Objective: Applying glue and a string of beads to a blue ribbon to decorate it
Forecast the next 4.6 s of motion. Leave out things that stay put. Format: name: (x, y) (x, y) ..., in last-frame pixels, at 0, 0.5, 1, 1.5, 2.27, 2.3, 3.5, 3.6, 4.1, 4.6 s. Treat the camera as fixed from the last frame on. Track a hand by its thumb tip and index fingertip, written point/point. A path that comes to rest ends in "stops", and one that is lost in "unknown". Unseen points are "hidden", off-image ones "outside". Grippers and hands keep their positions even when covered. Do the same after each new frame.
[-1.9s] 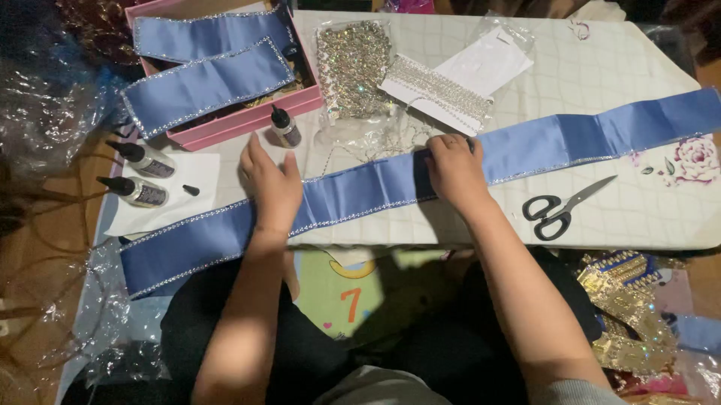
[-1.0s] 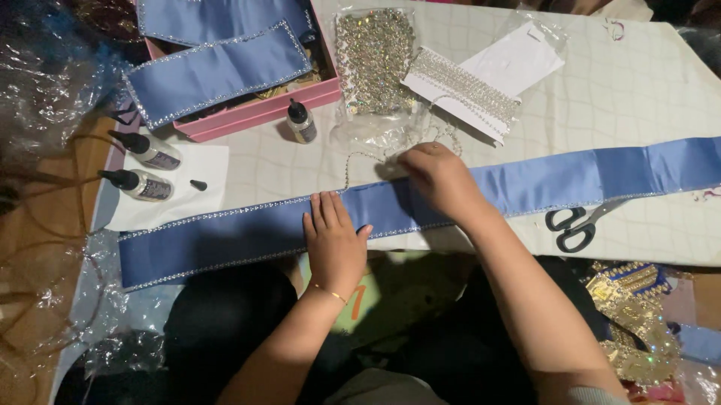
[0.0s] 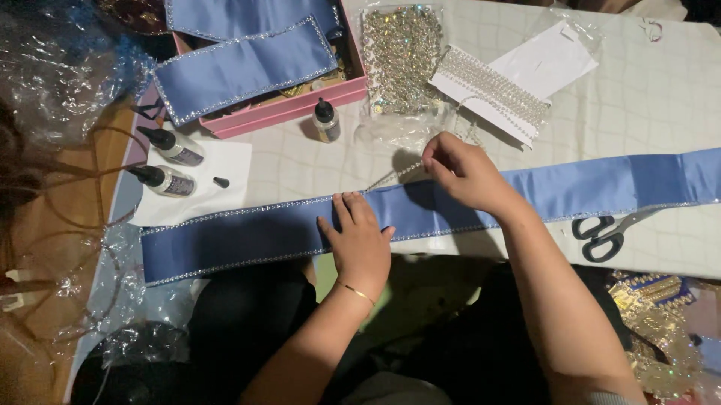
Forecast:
long blue satin ribbon: (415, 209) (423, 213) (425, 214) (426, 214) stops
string of silver beads: (426, 161) (441, 175) (439, 177) stops
left hand: (393, 230)/(357, 196) (393, 234)/(358, 199) (391, 235)/(357, 200) (390, 235)/(358, 199) (386, 234)/(360, 198) (386, 233)/(360, 198) (396, 233)/(370, 195) (394, 233)/(369, 195) (397, 232)/(375, 193) (395, 232)/(385, 194)
right hand: (428, 165)/(428, 160) (445, 191)/(443, 183) (447, 192)/(447, 185) (444, 192)/(451, 188) (446, 192)/(456, 191) stops

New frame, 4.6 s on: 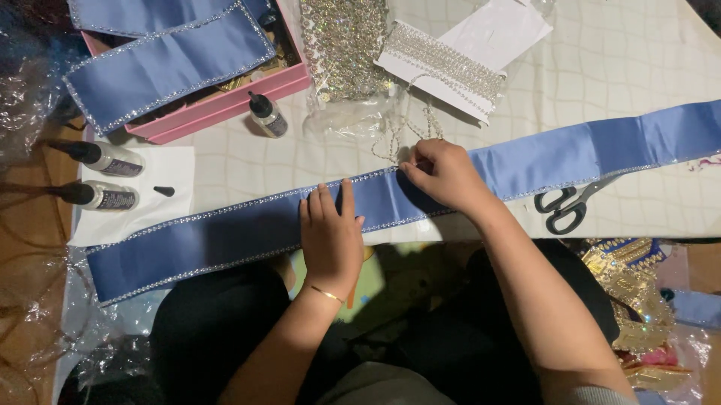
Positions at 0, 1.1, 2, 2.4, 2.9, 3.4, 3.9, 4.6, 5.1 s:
left hand: (360, 217)/(343, 178) (361, 217)/(343, 177) (361, 215)/(345, 178) (362, 214)/(354, 178) (368, 209)/(359, 177) (376, 205)/(368, 173) stops

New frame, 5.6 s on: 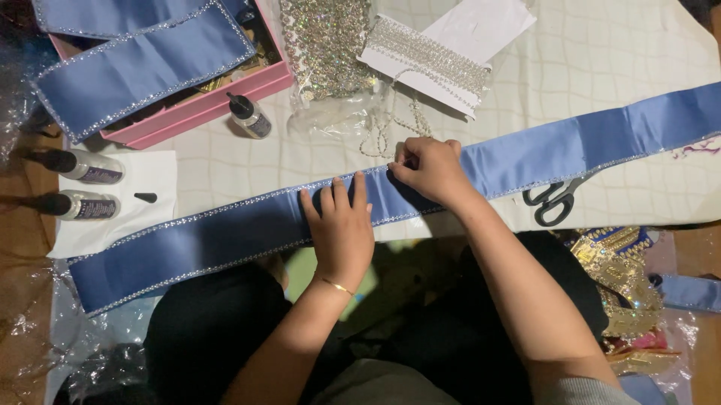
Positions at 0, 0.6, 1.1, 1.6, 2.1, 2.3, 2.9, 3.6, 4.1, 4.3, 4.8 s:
left hand: (368, 205)/(357, 174) (369, 202)/(362, 170) (370, 204)/(362, 169) (368, 202)/(362, 170) (369, 204)/(359, 172) (367, 204)/(358, 172) (368, 206)/(357, 174) (356, 221)/(326, 182) stops
right hand: (393, 172)/(404, 167) (393, 168)/(403, 164) (392, 167)/(402, 165) (391, 166)/(402, 163) (392, 170)/(403, 166) (395, 169)/(404, 164) (377, 190)/(368, 173) (377, 191)/(368, 173) (377, 191)/(368, 172) (377, 189)/(368, 172) (383, 178)/(380, 163)

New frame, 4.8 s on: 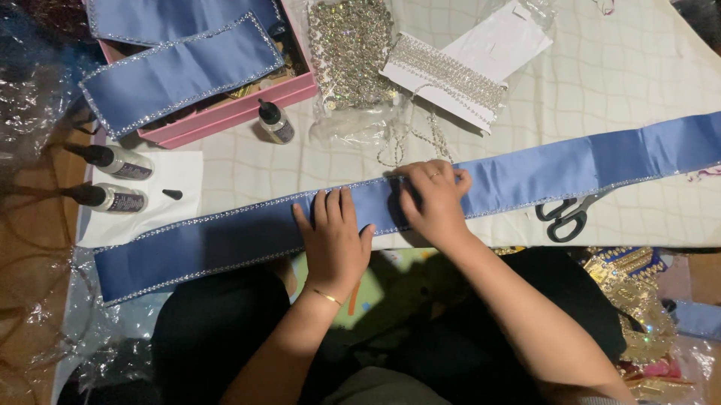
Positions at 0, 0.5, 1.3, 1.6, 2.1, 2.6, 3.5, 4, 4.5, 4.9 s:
long blue satin ribbon: (400, 202) (403, 201) (417, 198) (416, 198) (416, 199) (417, 198) (415, 200) (414, 201) (406, 203) (403, 203)
left hand: (371, 227)/(344, 189) (393, 217)/(385, 181) (401, 208)/(392, 173) (401, 208)/(393, 174) (400, 207)/(393, 175) (400, 209)/(392, 174) (396, 211)/(394, 175) (371, 221)/(364, 182) (370, 223)/(358, 186) (370, 223)/(357, 185)
right hand: (400, 189)/(397, 174) (405, 197)/(403, 172) (408, 191)/(406, 171) (415, 182)/(409, 173) (420, 173)/(414, 174) (423, 173)/(419, 177) (409, 190)/(400, 178) (402, 197)/(399, 176) (387, 205)/(383, 180) (387, 205)/(383, 181)

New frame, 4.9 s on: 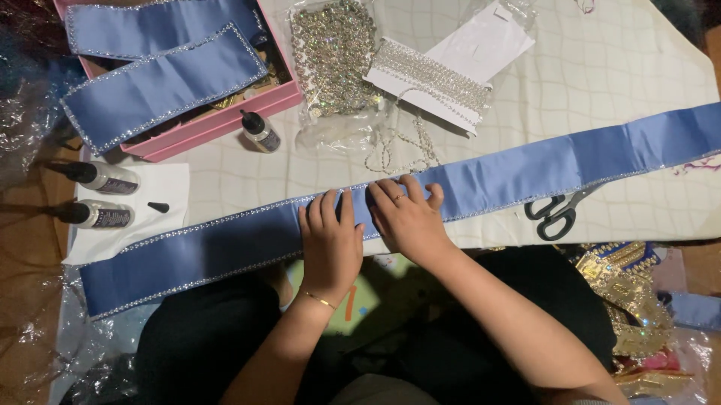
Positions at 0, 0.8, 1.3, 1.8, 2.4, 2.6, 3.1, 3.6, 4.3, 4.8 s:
long blue satin ribbon: (393, 205) (391, 206) (389, 208) (389, 208) (391, 205) (387, 206) (381, 207) (382, 206) (399, 204) (415, 201)
left hand: (362, 226)/(346, 189) (361, 227)/(344, 188) (361, 227)/(348, 190) (361, 227)/(340, 193) (343, 229)/(325, 192) (338, 232)/(318, 196) (337, 235)/(319, 196) (336, 235)/(319, 197) (358, 236)/(346, 200) (392, 232)/(393, 197)
right hand: (377, 207)/(371, 184) (377, 211)/(367, 187) (375, 212)/(362, 191) (377, 211)/(362, 188) (357, 216)/(346, 191) (363, 220)/(340, 189) (368, 221)/(338, 192) (368, 222)/(336, 191) (413, 183)/(406, 167) (411, 209)/(420, 191)

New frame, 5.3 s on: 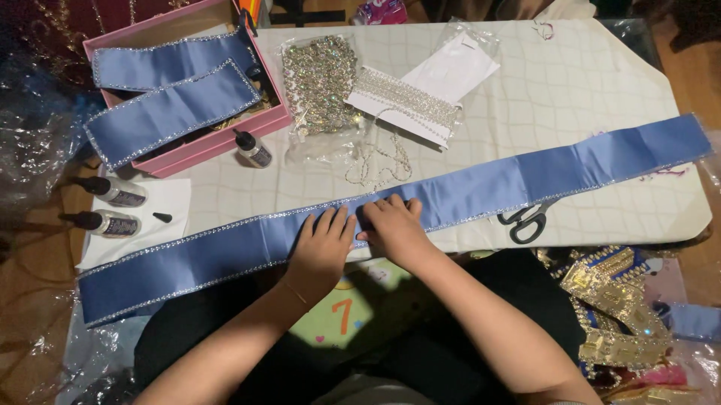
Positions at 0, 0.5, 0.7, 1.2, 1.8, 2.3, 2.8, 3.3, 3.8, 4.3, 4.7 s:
left hand: (354, 240)/(353, 214) (360, 232)/(336, 201) (362, 235)/(340, 202) (362, 236)/(343, 204) (363, 237)/(343, 203) (363, 235)/(343, 203) (363, 236)/(343, 203) (364, 235)/(344, 201) stops
right hand: (362, 238)/(370, 223) (363, 239)/(370, 220) (364, 224)/(371, 210) (370, 197)/(371, 196) (374, 200)/(377, 195) (375, 202)/(361, 202) (371, 200)/(358, 205) (370, 203)/(354, 204) (369, 198)/(356, 204) (370, 198)/(356, 202) (370, 201)/(367, 192)

